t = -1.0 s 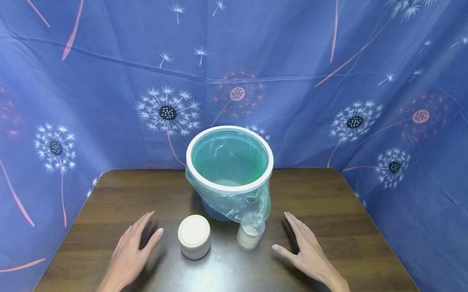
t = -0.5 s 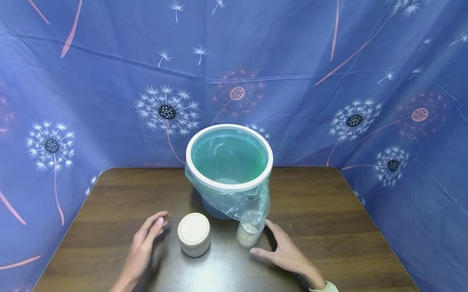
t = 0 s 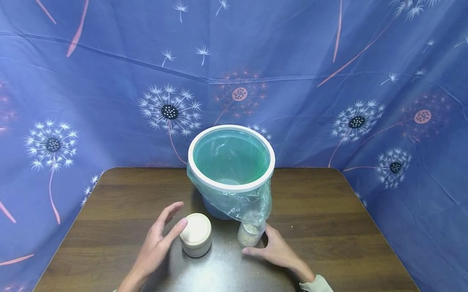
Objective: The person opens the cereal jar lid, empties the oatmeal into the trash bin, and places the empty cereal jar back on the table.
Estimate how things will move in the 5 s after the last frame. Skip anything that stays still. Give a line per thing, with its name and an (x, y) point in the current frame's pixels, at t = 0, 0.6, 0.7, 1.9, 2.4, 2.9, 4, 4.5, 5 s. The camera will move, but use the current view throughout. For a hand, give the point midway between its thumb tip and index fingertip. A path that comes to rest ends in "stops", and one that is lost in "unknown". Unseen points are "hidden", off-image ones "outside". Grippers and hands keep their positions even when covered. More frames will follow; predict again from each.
clear plastic oatmeal jar: (251, 231) (252, 232) (252, 233) (261, 250) (261, 245) (267, 239) (258, 233) stops
clear round jar lid: (254, 219) (254, 221) (255, 222) (257, 235) (255, 231) (260, 224) (242, 218) (242, 223) (243, 222)
left hand: (186, 213) (211, 222) (212, 223) (223, 231) (228, 229) (237, 224) (259, 224) (256, 226) (255, 222)
right hand: (251, 236) (251, 239) (251, 240) (260, 258) (260, 256) (266, 251) (254, 243) (247, 246) (247, 243)

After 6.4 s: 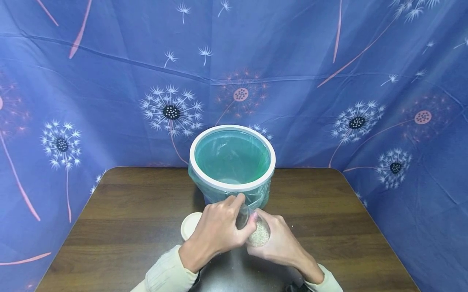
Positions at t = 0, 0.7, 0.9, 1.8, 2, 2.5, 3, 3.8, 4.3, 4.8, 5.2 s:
left hand: (251, 215) (263, 225) (261, 229) (257, 221) (254, 220) (253, 219) (250, 212) (251, 215) (259, 220) (255, 224) (254, 223)

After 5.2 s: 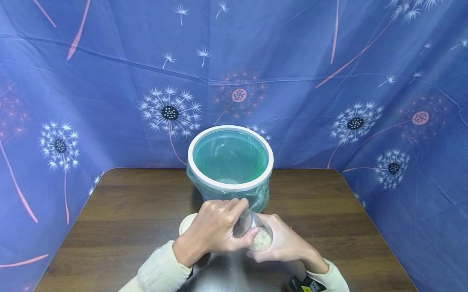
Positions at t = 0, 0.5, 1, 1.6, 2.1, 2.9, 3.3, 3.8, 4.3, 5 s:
left hand: (252, 224) (251, 222) (247, 220) (246, 218) (244, 214) (252, 215) (259, 223) (255, 229) (254, 225) (249, 213)
right hand: (248, 245) (246, 242) (247, 240) (249, 237) (251, 228) (252, 232) (250, 245) (250, 251) (249, 246) (252, 231)

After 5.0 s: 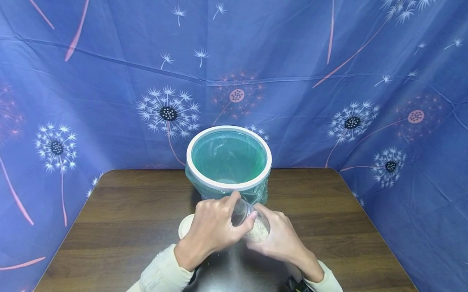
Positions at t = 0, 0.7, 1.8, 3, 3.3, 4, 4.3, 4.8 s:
clear plastic oatmeal jar: (254, 225) (252, 221) (262, 233) (260, 229) (259, 227) (256, 224) (256, 222) (260, 228)
clear round jar lid: (241, 213) (239, 209) (246, 223) (244, 219) (244, 217) (242, 212) (243, 211) (245, 217)
left hand: (249, 212) (247, 209) (261, 226) (254, 225) (253, 221) (249, 212) (253, 212) (259, 220)
right hand: (251, 230) (252, 222) (256, 250) (254, 245) (251, 241) (253, 232) (252, 230) (252, 240)

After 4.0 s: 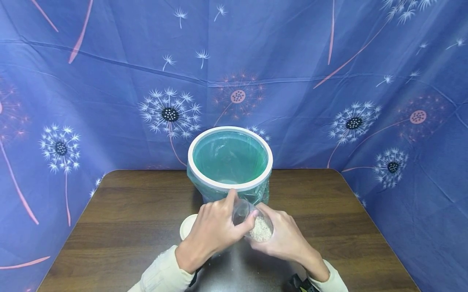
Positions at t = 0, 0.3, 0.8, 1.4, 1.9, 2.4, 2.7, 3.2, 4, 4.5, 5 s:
clear plastic oatmeal jar: (257, 224) (257, 222) (261, 228) (265, 238) (261, 234) (258, 231) (258, 228) (256, 225) (258, 225) (261, 227) (270, 221)
clear round jar lid: (243, 212) (244, 211) (246, 217) (249, 227) (246, 225) (243, 220) (242, 218) (240, 214) (240, 214) (236, 213) (234, 218)
left hand: (249, 212) (254, 212) (259, 220) (263, 233) (259, 228) (253, 225) (251, 220) (247, 217) (247, 215) (248, 209) (243, 216)
right hand: (254, 232) (253, 230) (253, 240) (258, 254) (254, 250) (251, 241) (256, 237) (256, 231) (257, 232) (260, 233) (270, 230)

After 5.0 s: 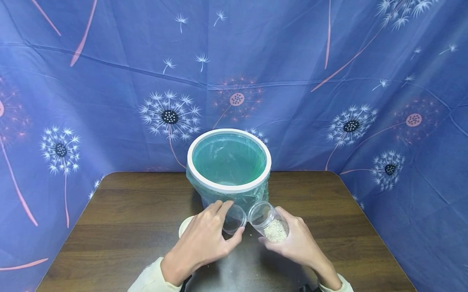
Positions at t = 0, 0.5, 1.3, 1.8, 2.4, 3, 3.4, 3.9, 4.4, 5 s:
clear plastic oatmeal jar: (269, 222) (276, 216) (278, 208) (280, 207) (279, 207) (279, 206) (280, 205) (283, 202) (286, 201) (291, 192)
clear round jar lid: (233, 219) (238, 238) (242, 244) stops
left hand: (242, 217) (246, 239) (248, 248) (246, 249) (246, 250) (250, 248) (251, 249) (235, 231) (192, 185) (193, 159)
right hand: (269, 232) (273, 223) (274, 213) (276, 213) (276, 213) (276, 213) (278, 211) (282, 210) (285, 208) (291, 197)

